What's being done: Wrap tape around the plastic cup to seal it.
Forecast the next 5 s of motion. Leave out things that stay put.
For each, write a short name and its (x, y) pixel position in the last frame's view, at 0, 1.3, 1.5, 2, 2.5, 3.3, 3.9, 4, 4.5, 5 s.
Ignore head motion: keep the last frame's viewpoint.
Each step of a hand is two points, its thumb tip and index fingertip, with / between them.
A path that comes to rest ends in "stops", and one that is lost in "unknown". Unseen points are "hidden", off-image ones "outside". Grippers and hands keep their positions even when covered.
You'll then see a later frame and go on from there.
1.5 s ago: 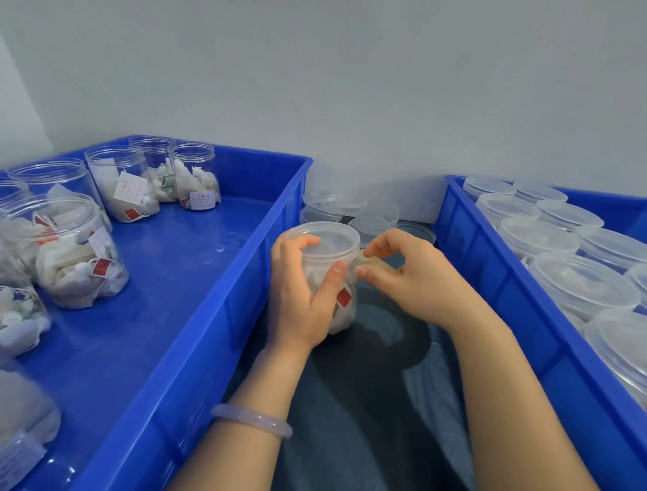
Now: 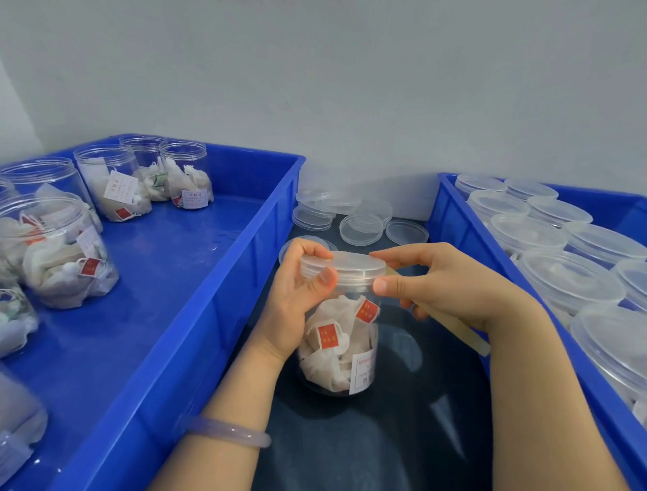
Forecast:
clear lidded plastic cup of tea bags: (341, 324) (326, 316) (329, 315) (330, 303) (328, 312) (325, 304) (322, 297) (321, 299) (330, 301) (338, 305)
roll of clear yellowish tape: (437, 314) (433, 328) (433, 328) (424, 320) (425, 321) (424, 316) (414, 321) (411, 322) (407, 309) (408, 303)
left hand: (347, 267)/(333, 261) (352, 267)/(340, 253) (351, 273)/(331, 237) (337, 243)/(328, 249) (318, 253)/(332, 256) (332, 245)/(318, 231) (374, 301)/(329, 227) (360, 302)/(320, 240) (358, 314)/(355, 238) (361, 286)/(358, 260)
right hand: (376, 288)/(357, 255) (358, 297)/(344, 268) (360, 300)/(342, 282) (345, 285)/(344, 272) (354, 297)/(340, 267) (349, 290)/(343, 260) (341, 316)/(336, 264) (353, 330)/(336, 259) (362, 328)/(375, 270) (370, 309)/(367, 263)

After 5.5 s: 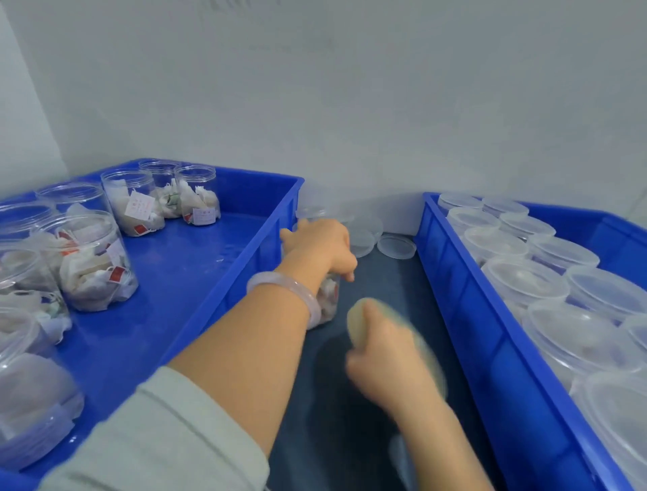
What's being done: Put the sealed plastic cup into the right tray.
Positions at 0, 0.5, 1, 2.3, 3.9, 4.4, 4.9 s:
clear lidded plastic cup of tea bags: (327, 290) (323, 282) (308, 275) (309, 287) (345, 310) (631, 168) (601, 243)
roll of clear yellowish tape: (396, 349) (405, 336) stops
left hand: (353, 274)/(343, 258) (284, 233)/(304, 244) (271, 254)/(301, 253) (270, 244)/(312, 251) (324, 252)/(346, 252) unknown
right hand: (353, 359)/(350, 330) (342, 283)/(346, 250) (342, 271)/(339, 261) (338, 276)/(338, 254) (356, 268)/(362, 242) outside/(633, 79) (618, 229)/(623, 221)

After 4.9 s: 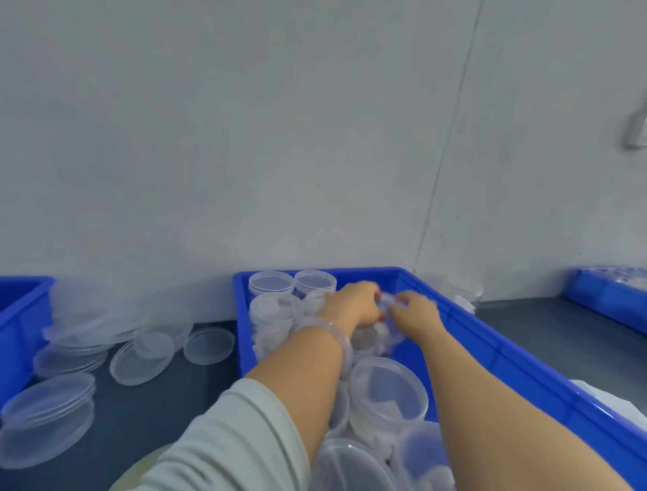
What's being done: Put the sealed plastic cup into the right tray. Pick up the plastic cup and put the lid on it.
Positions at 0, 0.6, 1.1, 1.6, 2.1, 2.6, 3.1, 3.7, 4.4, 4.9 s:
clear lidded plastic cup of tea bags: (382, 324) (344, 290) (345, 292) (345, 295) stops
translucent round plastic lid: (49, 398) (49, 398) (49, 398) (49, 398) (35, 383) (18, 366) outside outside outside outside
left hand: (389, 310)/(382, 299) (268, 302)/(284, 293) outside outside outside (34, 375)/(42, 353) outside outside outside/(15, 467) outside/(28, 457)
right hand: (398, 299)/(402, 287) (347, 291)/(350, 294) outside outside outside/(8, 406) outside outside/(60, 465) outside/(97, 377) outside outside

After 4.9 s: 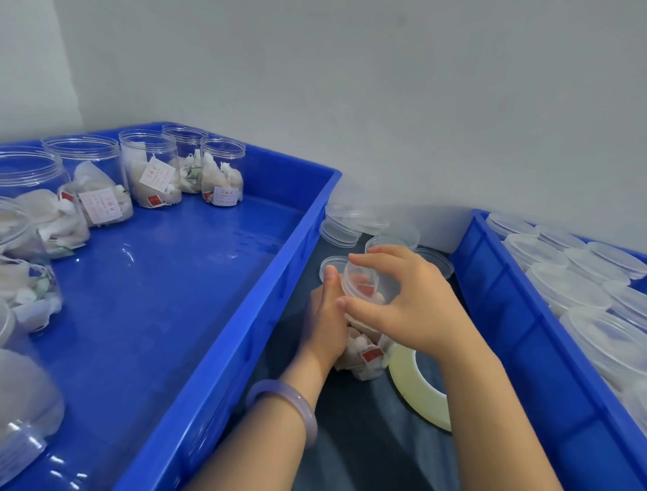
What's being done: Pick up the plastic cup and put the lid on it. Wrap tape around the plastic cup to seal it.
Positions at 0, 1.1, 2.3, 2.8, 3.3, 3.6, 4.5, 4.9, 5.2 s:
roll of clear yellowish tape: (435, 383) (435, 383) (430, 346) (429, 344) (432, 353) (430, 347) (438, 282) (432, 293) (434, 293)
clear plastic cup of tea bags: (367, 326) (351, 301) (367, 289) (367, 289) (367, 289) (367, 289) (370, 296) (377, 299) (376, 305)
translucent round plastic lid: (374, 280) (359, 265) (373, 263) (373, 263) (373, 263) (373, 263) (376, 262) (383, 267) (383, 273)
left hand: (328, 262)/(372, 280) (301, 260)/(340, 278) (399, 350)/(397, 328) (393, 342)/(396, 339) (378, 325)/(391, 332) (398, 350)/(403, 332) (395, 300)/(364, 242) (404, 307)/(363, 243) (419, 319)/(371, 249)
right hand: (337, 301)/(343, 251) (368, 282)/(396, 244) (408, 360)/(415, 316) (404, 361)/(405, 329) (393, 365)/(407, 317) (398, 361)/(408, 320) (416, 293)/(417, 298) (399, 295)/(408, 300) (399, 295)/(406, 300)

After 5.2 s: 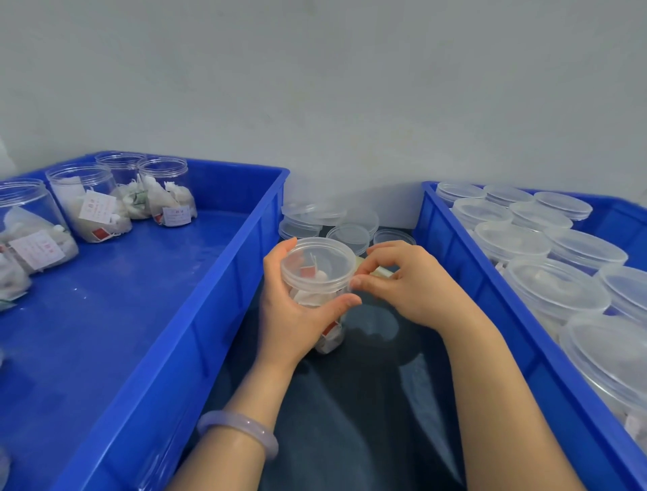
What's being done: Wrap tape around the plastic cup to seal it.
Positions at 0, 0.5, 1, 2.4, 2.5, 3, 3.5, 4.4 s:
roll of clear yellowish tape: (380, 271) (380, 275) (372, 277) (413, 334) (414, 329) (421, 334) (415, 335) (423, 338)
clear plastic cup of tea bags: (318, 296) (318, 297) (314, 310) (319, 332) (316, 333) (320, 337) (321, 326) (316, 333)
translucent round plastic lid: (318, 262) (317, 263) (306, 265) (318, 274) (314, 274) (323, 279) (326, 270) (321, 279)
left hand: (362, 300)/(306, 241) (360, 315)/(300, 241) (343, 290)/(294, 244) (327, 273)/(313, 252) (309, 274)/(310, 254) (301, 269)/(317, 257) (323, 250)/(308, 245) (317, 277)/(317, 254)
right hand: (345, 281)/(350, 285) (344, 287)/(351, 291) (330, 279)/(346, 281) (331, 300)/(331, 260) (331, 301)/(337, 265) (350, 297)/(335, 269) (335, 280)/(339, 268) (341, 307)/(329, 285)

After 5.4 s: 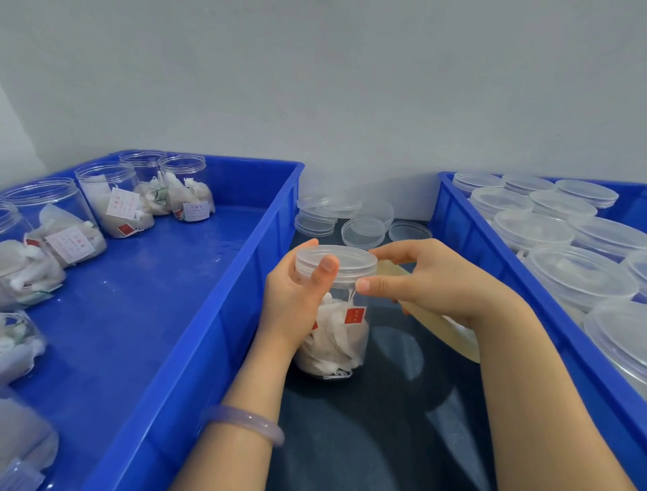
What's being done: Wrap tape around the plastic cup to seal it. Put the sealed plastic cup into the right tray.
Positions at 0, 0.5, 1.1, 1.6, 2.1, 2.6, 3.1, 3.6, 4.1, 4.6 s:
roll of clear yellowish tape: (433, 318) (425, 325) (426, 325) (411, 332) (418, 323) (426, 324) (431, 318) (420, 330) (403, 301) (405, 317)
clear plastic cup of tea bags: (334, 312) (333, 308) (329, 312) (328, 309) (327, 312) (328, 308) (337, 313) (334, 314) (343, 309) (344, 288)
translucent round plastic lid: (336, 260) (335, 257) (331, 264) (329, 262) (328, 267) (329, 264) (339, 269) (354, 269) hidden hidden
left hand: (341, 257)/(321, 236) (357, 249)/(307, 219) (338, 255)/(320, 237) (358, 279)/(325, 250) (343, 281)/(326, 256) (367, 296)/(315, 227) (372, 314)/(337, 237) (366, 320)/(367, 260) (359, 277)/(358, 248) (352, 257)/(351, 233)
right hand: (351, 287)/(349, 267) (337, 278)/(347, 269) (346, 293)/(341, 270) (347, 321)/(330, 269) (345, 298)/(341, 267) (354, 306)/(340, 271) (359, 304)/(351, 263) (376, 327)/(346, 259) (371, 317)/(375, 301) (355, 341)/(358, 311)

